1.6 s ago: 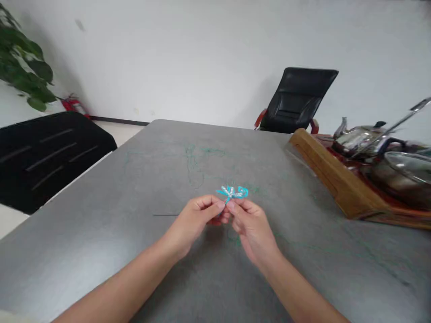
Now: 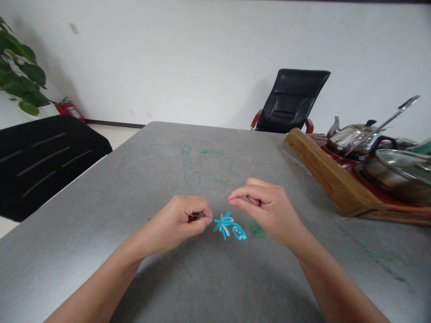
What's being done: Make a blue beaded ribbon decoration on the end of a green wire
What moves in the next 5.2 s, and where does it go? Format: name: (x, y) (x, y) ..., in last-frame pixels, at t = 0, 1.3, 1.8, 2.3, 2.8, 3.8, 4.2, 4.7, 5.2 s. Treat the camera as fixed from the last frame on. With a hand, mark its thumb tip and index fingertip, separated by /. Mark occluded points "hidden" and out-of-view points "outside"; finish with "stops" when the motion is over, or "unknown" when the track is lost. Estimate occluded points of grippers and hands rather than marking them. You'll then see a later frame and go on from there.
blue beaded ribbon decoration on green wire: (226, 225) (215, 197) (225, 229) (222, 221) (212, 191) (229, 232) (214, 193) (219, 202) (235, 229)
left hand: (206, 219)/(208, 230) (200, 201)/(197, 210) (206, 224)/(202, 232) (204, 215)/(197, 224) (197, 195)/(194, 203) (211, 223)/(213, 232) (198, 195)/(198, 202) (205, 204)/(210, 208) (215, 221)/(223, 227)
right hand: (231, 201)/(229, 204) (225, 216)/(216, 222) (230, 200)/(228, 207) (216, 207)/(216, 213) (207, 229)/(202, 239) (224, 199)/(224, 205) (208, 215)/(214, 225) (217, 228)/(214, 240) (233, 195)/(230, 200)

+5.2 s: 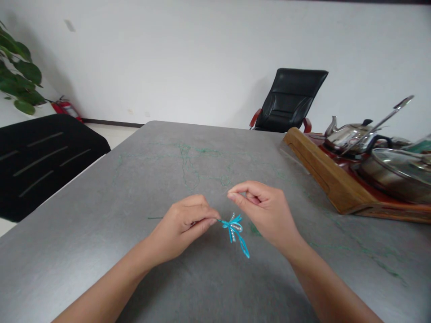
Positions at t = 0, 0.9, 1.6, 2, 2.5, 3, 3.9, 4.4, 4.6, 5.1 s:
blue beaded ribbon decoration on green wire: (234, 227) (213, 189) (227, 217) (234, 233) (219, 196) (220, 199) (229, 220) (217, 193) (218, 195) (233, 227)
left hand: (214, 219)/(222, 226) (196, 194)/(198, 201) (209, 212)/(215, 219) (215, 223)/(221, 230) (200, 197)/(203, 203) (203, 202)/(208, 208) (211, 215)/(214, 221) (198, 196)/(202, 202) (201, 198)/(205, 204) (213, 218)/(219, 227)
right hand: (232, 194)/(229, 199) (209, 216)/(211, 226) (232, 207)/(225, 215) (228, 197)/(228, 202) (210, 213)/(216, 220) (217, 222)/(213, 234) (222, 201)/(221, 208) (207, 220)/(207, 232) (214, 223)/(209, 234) (229, 201)/(224, 207)

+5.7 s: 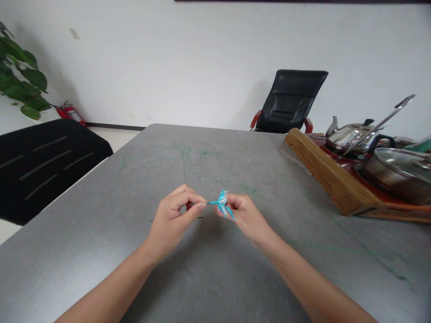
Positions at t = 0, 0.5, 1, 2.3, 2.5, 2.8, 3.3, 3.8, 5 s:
blue beaded ribbon decoration on green wire: (222, 203) (215, 193) (231, 217) (220, 198) (216, 193) (219, 196) (233, 225) (229, 223) (219, 210)
left hand: (204, 203)/(206, 210) (198, 198)/(202, 203) (211, 213)/(217, 219) (203, 200)/(206, 206) (199, 197)/(202, 202) (202, 199)/(206, 204) (213, 216)/(220, 221) (213, 214)/(216, 221) (209, 210)/(214, 214)
right hand: (216, 209)/(221, 214) (213, 225)/(210, 236) (234, 203)/(229, 212) (210, 216)/(217, 221) (206, 222)/(210, 231) (213, 224)/(209, 237) (232, 203)/(228, 211) (224, 201)/(225, 206) (230, 209)/(226, 219)

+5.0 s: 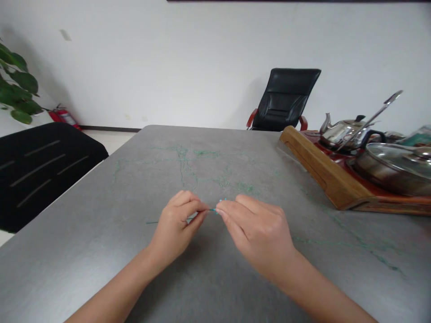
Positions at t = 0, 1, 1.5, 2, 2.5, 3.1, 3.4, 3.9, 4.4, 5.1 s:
blue beaded ribbon decoration on green wire: (215, 210) (218, 200) (214, 194) (231, 223) (230, 227) (213, 193) (219, 200) (233, 227) (237, 234) (213, 190)
left hand: (205, 210)/(211, 214) (200, 201)/(202, 207) (197, 199)/(201, 203) (210, 217)/(217, 220) (211, 221)/(215, 226) (196, 200)/(199, 204) (203, 205)/(206, 209) (215, 223)/(221, 228) (216, 225)/(224, 233) (197, 199)/(200, 205)
right hand: (225, 208)/(222, 219) (211, 213)/(218, 215) (208, 231)/(212, 244) (230, 201)/(227, 209) (221, 202)/(224, 207) (205, 229)/(207, 242) (215, 228)/(216, 245) (233, 203)/(229, 211) (228, 202)/(231, 208) (207, 223)/(213, 231)

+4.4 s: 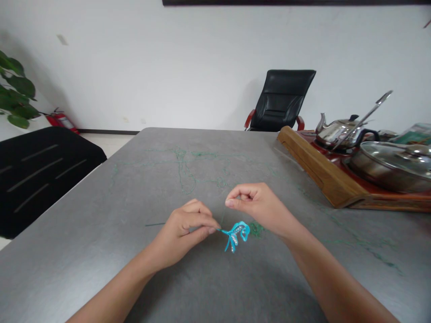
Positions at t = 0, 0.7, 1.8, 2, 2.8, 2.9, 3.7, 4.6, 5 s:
blue beaded ribbon decoration on green wire: (235, 234) (211, 191) (234, 236) (229, 227) (213, 193) (216, 196) (233, 237) (206, 190) (201, 185)
left hand: (214, 226)/(223, 234) (195, 200)/(198, 207) (213, 224)/(219, 229) (210, 220)/(216, 225) (197, 203)/(200, 208) (199, 205)/(202, 210) (212, 226)/(218, 232) (198, 196)/(196, 201) (193, 193)/(192, 198)
right hand: (225, 202)/(229, 208) (206, 224)/(211, 232) (226, 199)/(226, 205) (222, 201)/(224, 207) (212, 234)/(214, 247) (215, 231)/(217, 246) (225, 201)/(227, 207) (207, 218)/(204, 195) (208, 217)/(205, 227)

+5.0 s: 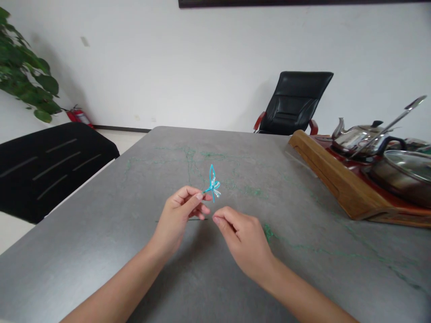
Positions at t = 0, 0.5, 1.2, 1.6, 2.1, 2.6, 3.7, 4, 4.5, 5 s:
blue beaded ribbon decoration on green wire: (213, 186) (224, 194) (245, 240) (236, 221) (220, 191) (234, 205) (226, 197) (220, 191) (235, 213) (247, 243)
left hand: (205, 193)/(204, 198) (209, 204)/(212, 212) (224, 228)/(232, 235) (218, 215)/(224, 219) (206, 200)/(209, 205) (216, 212)/(221, 214) (209, 203)/(212, 209) (205, 200)/(208, 204) (216, 215)/(222, 218) (226, 232)/(233, 237)
right hand: (219, 218)/(215, 228) (223, 229)/(220, 240) (240, 202)/(239, 207) (230, 207)/(233, 212) (218, 228)/(220, 237) (235, 219)/(237, 234) (219, 221)/(225, 226) (217, 230)/(216, 243) (239, 215)/(234, 227) (239, 204)/(241, 211)

